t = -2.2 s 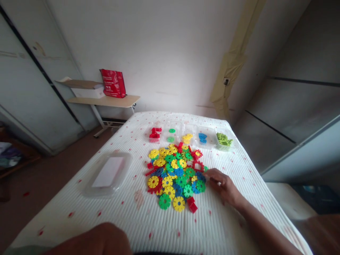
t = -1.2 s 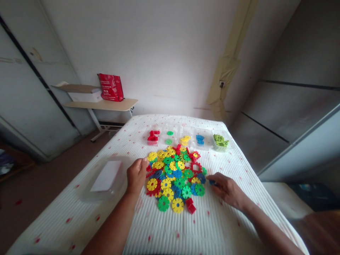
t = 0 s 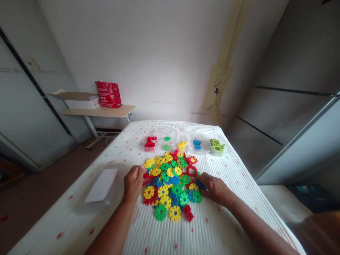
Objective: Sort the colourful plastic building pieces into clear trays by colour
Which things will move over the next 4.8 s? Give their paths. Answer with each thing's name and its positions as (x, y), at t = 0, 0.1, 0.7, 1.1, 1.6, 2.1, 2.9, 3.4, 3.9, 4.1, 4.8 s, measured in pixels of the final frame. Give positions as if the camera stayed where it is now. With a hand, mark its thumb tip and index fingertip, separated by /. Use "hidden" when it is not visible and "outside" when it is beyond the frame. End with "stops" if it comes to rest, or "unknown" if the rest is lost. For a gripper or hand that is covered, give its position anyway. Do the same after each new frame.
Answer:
blue gear disc: (201, 185) (200, 185) (202, 186) (210, 146) (196, 144) (196, 144) hidden hidden hidden hidden hidden
yellow gear disc: (193, 187) (193, 187) (193, 187) (193, 187) (193, 187) (193, 187) (202, 184) (200, 173) (194, 160) stops
right hand: (201, 190)/(195, 180) (202, 189)/(196, 182) (204, 190)/(202, 185) (210, 150)/(210, 145) (202, 153)/(201, 156) (195, 182)/(199, 184) (201, 179)/(196, 176) (199, 167)/(193, 170) (198, 155)/(192, 154) (193, 157)/(189, 156) (192, 164)/(190, 159)

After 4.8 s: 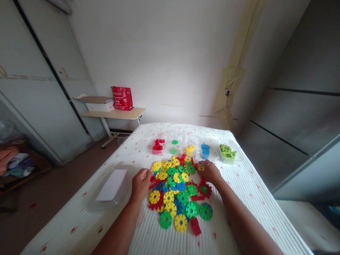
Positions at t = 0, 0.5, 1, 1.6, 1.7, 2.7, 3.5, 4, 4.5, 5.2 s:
yellow gear disc: (200, 167) (201, 158) (189, 149) hidden hidden hidden hidden hidden hidden hidden
red connector strip: (153, 186) (153, 186) (153, 186) (153, 186) (153, 186) (156, 181) (153, 174) (156, 185) (151, 162) (159, 145)
left hand: (152, 170)/(152, 176) (151, 170)/(153, 175) (151, 170)/(151, 175) (151, 170)/(151, 176) (151, 170)/(151, 176) (157, 183)/(160, 179) (152, 176)/(154, 174) (153, 189)/(156, 186) (151, 165)/(152, 164) (154, 152)/(156, 152)
right hand: (200, 170)/(198, 164) (201, 161)/(197, 154) (203, 160)/(200, 159) (204, 178)/(199, 177) (203, 179)/(198, 178) (209, 173)/(207, 174) stops

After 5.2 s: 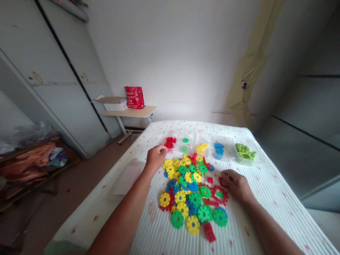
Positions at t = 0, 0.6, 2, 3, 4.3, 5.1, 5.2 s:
yellow gear disc: (165, 199) (164, 198) (160, 179) stops
yellow gear disc: (197, 177) (197, 177) (197, 177) (191, 178) (191, 176) (199, 160) (201, 145)
left hand: (165, 150)/(167, 150) (162, 207)/(170, 192) (158, 185)/(164, 179) stops
right hand: (223, 175)/(221, 176) (223, 175)/(221, 176) (212, 177)/(206, 172) (195, 185)/(189, 175) (194, 182)/(188, 173) (198, 161)/(196, 152) (200, 147)/(200, 142)

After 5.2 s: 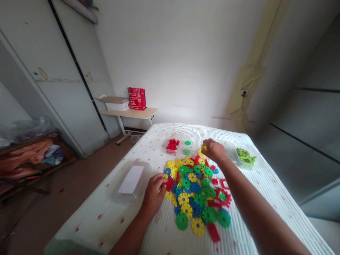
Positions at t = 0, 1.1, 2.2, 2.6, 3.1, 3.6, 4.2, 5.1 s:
yellow gear disc: (165, 177) (164, 178) (194, 177) (194, 176) (193, 158) (207, 150) stops
left hand: (162, 185)/(167, 182) (162, 183)/(162, 173) (192, 181)/(198, 171) (192, 180)/(197, 171) (193, 158)/(194, 155) (208, 145)/(207, 144) (172, 169)/(174, 168) (192, 207)/(197, 192)
right hand: (204, 150)/(204, 145) (228, 175)/(225, 174) (228, 175)/(225, 175) (227, 176)/(224, 177) (227, 176)/(224, 177) (228, 175)/(224, 177) (228, 175)/(224, 176) (208, 194)/(202, 189)

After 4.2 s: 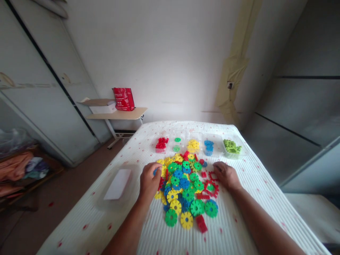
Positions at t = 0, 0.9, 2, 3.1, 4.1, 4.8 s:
yellow gear disc: hidden (182, 188) (197, 187) stops
left hand: (159, 169)/(162, 167) (181, 203)/(185, 188) (158, 179)/(165, 178) stops
right hand: (215, 167)/(213, 168) (195, 188)/(191, 184) (194, 190)/(197, 185) (204, 184)/(200, 171) (202, 191)/(200, 185) (201, 188)/(199, 183)

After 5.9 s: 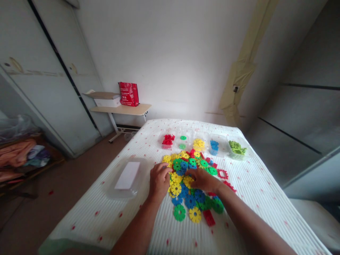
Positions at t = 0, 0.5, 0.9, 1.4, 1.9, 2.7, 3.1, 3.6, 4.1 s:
yellow gear disc: (188, 181) (188, 181) (188, 179) (199, 164) (189, 175) (191, 178) (205, 139) (199, 144) (199, 144)
left hand: (166, 172)/(172, 172) (165, 173)/(172, 172) (165, 172)/(172, 171) (165, 172)/(172, 172) (166, 172)/(172, 171) (167, 174)/(174, 173) (176, 177)/(181, 178) (165, 172)/(171, 172) (173, 172)/(171, 165)
right hand: (194, 184)/(184, 177) (192, 186)/(185, 176) (192, 186)/(185, 177) (199, 170)/(201, 168) (191, 183)/(184, 174) (192, 182)/(193, 180) (202, 143)/(205, 144) (216, 157)/(215, 158) (227, 166)/(227, 168)

